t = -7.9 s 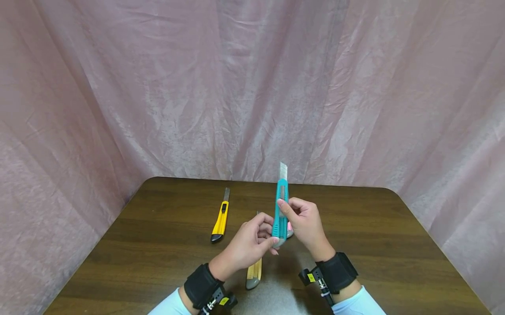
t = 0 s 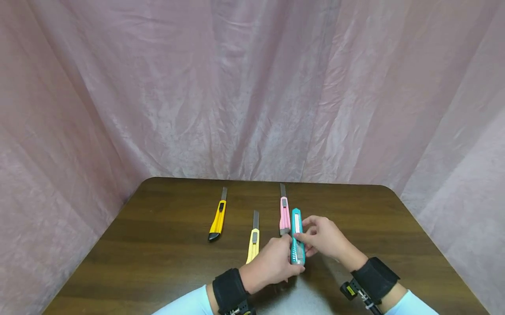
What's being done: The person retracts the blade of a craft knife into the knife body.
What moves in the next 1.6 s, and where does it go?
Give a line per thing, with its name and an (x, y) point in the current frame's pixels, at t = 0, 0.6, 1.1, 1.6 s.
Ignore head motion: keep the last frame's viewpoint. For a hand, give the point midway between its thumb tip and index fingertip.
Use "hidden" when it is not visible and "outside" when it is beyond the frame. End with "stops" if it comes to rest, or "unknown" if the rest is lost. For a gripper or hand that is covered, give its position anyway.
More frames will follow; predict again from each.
teal craft knife: (297, 237) (309, 266) (310, 267) (309, 271)
left hand: (298, 256) (308, 297) (308, 294) (298, 262)
right hand: (295, 232) (304, 263) (305, 261) (295, 216)

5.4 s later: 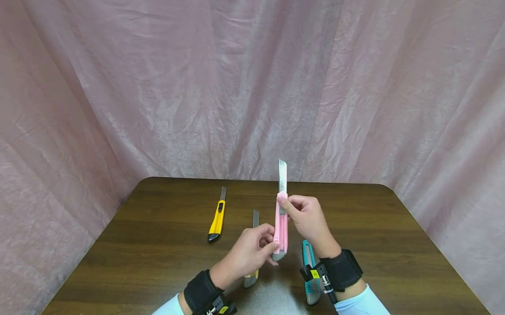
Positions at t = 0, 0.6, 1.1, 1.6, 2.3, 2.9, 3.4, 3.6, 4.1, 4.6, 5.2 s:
right hand: (277, 203) (277, 204) (276, 205) (276, 207) (275, 209) (276, 211) (276, 210) (277, 211) (274, 211) (272, 213) (271, 216)

